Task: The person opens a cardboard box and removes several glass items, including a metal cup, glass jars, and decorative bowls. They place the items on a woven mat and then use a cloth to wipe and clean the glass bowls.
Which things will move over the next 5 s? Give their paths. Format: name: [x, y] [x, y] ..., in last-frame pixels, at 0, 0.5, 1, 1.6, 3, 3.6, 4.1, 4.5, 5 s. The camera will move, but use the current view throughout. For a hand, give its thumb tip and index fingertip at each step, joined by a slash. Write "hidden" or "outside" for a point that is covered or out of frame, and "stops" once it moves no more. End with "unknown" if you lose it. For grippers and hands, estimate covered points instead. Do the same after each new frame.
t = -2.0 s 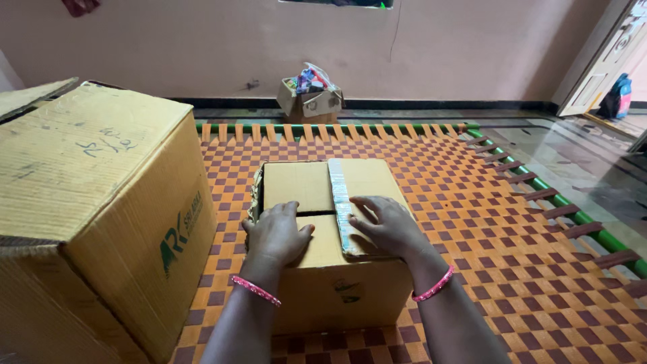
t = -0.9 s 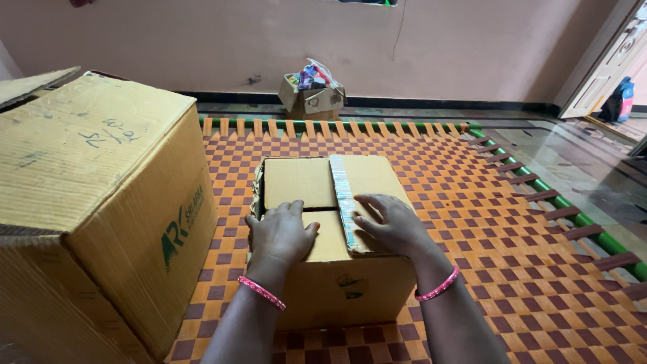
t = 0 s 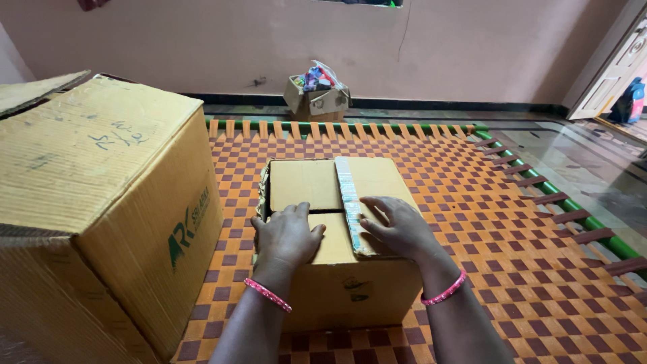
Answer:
small cardboard box: [339, 242] [339, 242] [345, 242] [354, 240] [346, 240] [355, 253] [347, 249] [347, 248] [346, 241]
left hand: [320, 227]/[301, 211] [322, 224]/[303, 209] [319, 216]/[301, 208] [319, 219]/[301, 208] [322, 195]/[295, 189] [267, 285]/[281, 258] [312, 215]/[299, 198] [311, 230]/[295, 227] [312, 235]/[294, 237]
right hand: [360, 221]/[364, 199] [363, 217]/[365, 197] [359, 261]/[350, 232] [481, 187]/[491, 171] [409, 196]/[414, 176] [448, 329]/[411, 270] [433, 330]/[389, 292] [400, 211]/[391, 195] [390, 206]/[379, 186]

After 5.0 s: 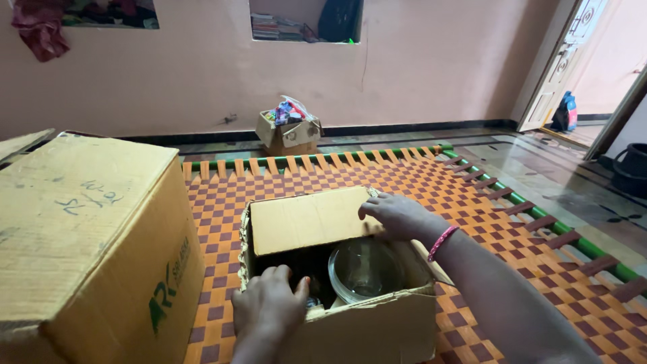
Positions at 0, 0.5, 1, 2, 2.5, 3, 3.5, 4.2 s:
small cardboard box: [339, 278] [335, 275] [334, 275] [338, 275] [338, 273] [334, 271] [335, 269] [329, 268]
small clear drinking glass: [364, 273] [364, 273] [364, 273] [364, 273] [366, 256] [484, 237] [481, 267] [485, 265]
clear plastic dome lid: [366, 271] [366, 271] [366, 271] [366, 271] [366, 271] [366, 271] [366, 271] [353, 258]
right hand: [378, 236]/[365, 217] [364, 239]/[364, 221] [358, 188]/[360, 186] [358, 241]/[359, 231] [381, 244]/[376, 239] [499, 231]/[491, 231] [487, 259]/[483, 249] [351, 286]/[348, 261]

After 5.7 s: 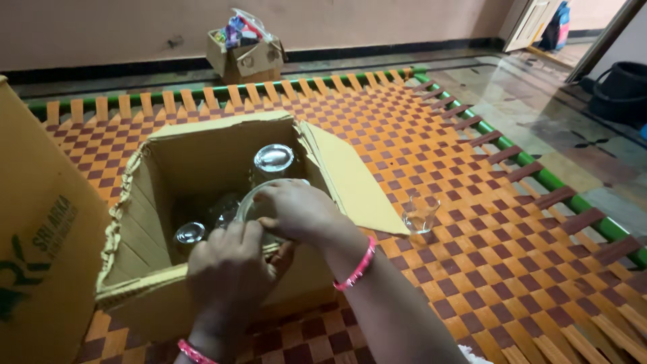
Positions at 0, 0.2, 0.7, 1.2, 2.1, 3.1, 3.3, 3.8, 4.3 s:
small cardboard box: [227, 222] [228, 217] [224, 217] [218, 219] [231, 196] [230, 218] [222, 225] [215, 225] [212, 231]
clear plastic dome lid: [265, 204] [269, 203] [266, 204] [274, 212] [274, 212] [274, 212] [274, 212] [261, 207] [257, 188]
left hand: [292, 241]/[258, 237] [290, 235]/[248, 241] [291, 238]/[249, 248] [287, 239]/[243, 249] [287, 243]/[246, 241] [292, 243]/[252, 257] [292, 244]/[252, 256] [290, 257]/[248, 262] [288, 256]/[251, 257]
right hand: [261, 226]/[258, 200] [262, 230]/[257, 205] [268, 231]/[262, 210] [372, 150]/[366, 137] [397, 178]/[388, 173] [407, 234]/[414, 217] [410, 242]/[418, 225] [294, 236]/[277, 220] [286, 201]/[283, 196]

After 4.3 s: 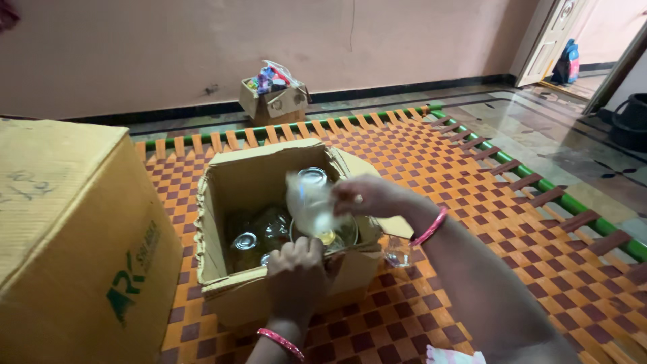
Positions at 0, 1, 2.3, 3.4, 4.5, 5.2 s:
small cardboard box: [285, 233] [284, 233] [280, 238] [289, 243] [295, 246] [281, 242]
clear plastic dome lid: [311, 202] [443, 235] [428, 224] stops
steel jar with white handle: [329, 234] [329, 234] [317, 221] [313, 221] [357, 146] [498, 254]
left hand: [346, 252]/[315, 254] [347, 249]/[315, 257] [296, 240]/[279, 238] [223, 267]/[195, 230] [225, 267]/[194, 226] [225, 270]/[190, 232]
right hand: [338, 211]/[334, 207] [429, 249]/[434, 224] [324, 258]/[322, 256] [313, 248]/[317, 243] [398, 153]/[384, 137] [514, 278]/[502, 258]

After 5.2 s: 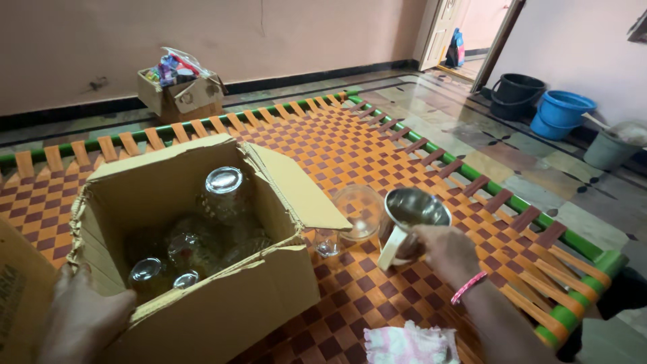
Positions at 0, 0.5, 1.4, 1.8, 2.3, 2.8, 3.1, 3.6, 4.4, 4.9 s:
small cardboard box: [197, 253] [202, 258] [195, 235] [192, 229] [197, 231] [191, 248] [192, 250] [195, 248] [201, 253] [190, 242]
steel jar with white handle: [412, 226] [388, 212] stops
glass jar with gold beads: [225, 192] [225, 192] [225, 192] [229, 184] [212, 177] [45, 166] outside outside outside [51, 351]
left hand: [126, 299]/[71, 263] [120, 303]/[74, 266] [217, 188]/[210, 153] [245, 200]/[222, 168] [222, 192]/[197, 152] [51, 201]/outside outside outside outside/[28, 312] [37, 320]/[29, 280]
right hand: [427, 247]/[415, 230] [392, 226]/[379, 209] [219, 286]/[230, 264] [221, 284]/[231, 262] [223, 286]/[234, 261] [224, 292]/[236, 258] [218, 297]/[232, 260] [220, 292]/[238, 263] [227, 297]/[242, 266] [228, 297]/[241, 266]

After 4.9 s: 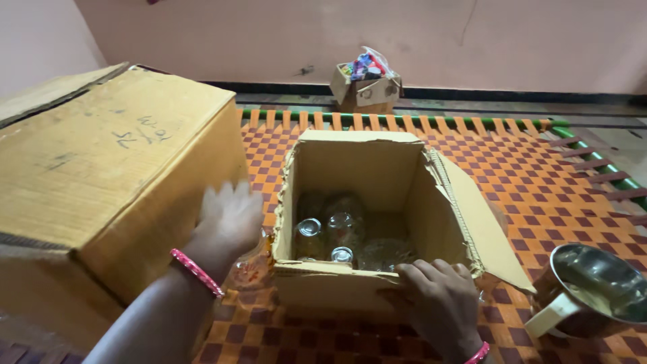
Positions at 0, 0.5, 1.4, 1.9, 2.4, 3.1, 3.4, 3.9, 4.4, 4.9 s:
small cardboard box: [369, 227] [375, 228] [382, 249] [382, 249] [378, 233] [376, 230] [371, 228] [369, 232] [344, 224] [353, 224]
glass jar with gold beads: [344, 222] [350, 229] [376, 172] [502, 225] [619, 269] [605, 281] [602, 277] [584, 275] [558, 273] [558, 273]
left hand: [252, 234]/[257, 205] [343, 230]/[345, 219] [362, 208]/[336, 160] [438, 279]/[416, 205] [405, 293]/[378, 259] [388, 280]/[379, 261] [373, 279]/[373, 265] [368, 290]/[370, 283] [382, 311]/[365, 299] [376, 306]/[371, 298]
right hand: [381, 292]/[402, 270] [382, 292]/[401, 265] [393, 267]/[428, 216] [544, 233]/[554, 222] [635, 270]/outside [599, 285]/[619, 280] [613, 299]/[620, 275] [546, 230]/[538, 203] [358, 223]/[346, 197] [315, 258]/[290, 237]

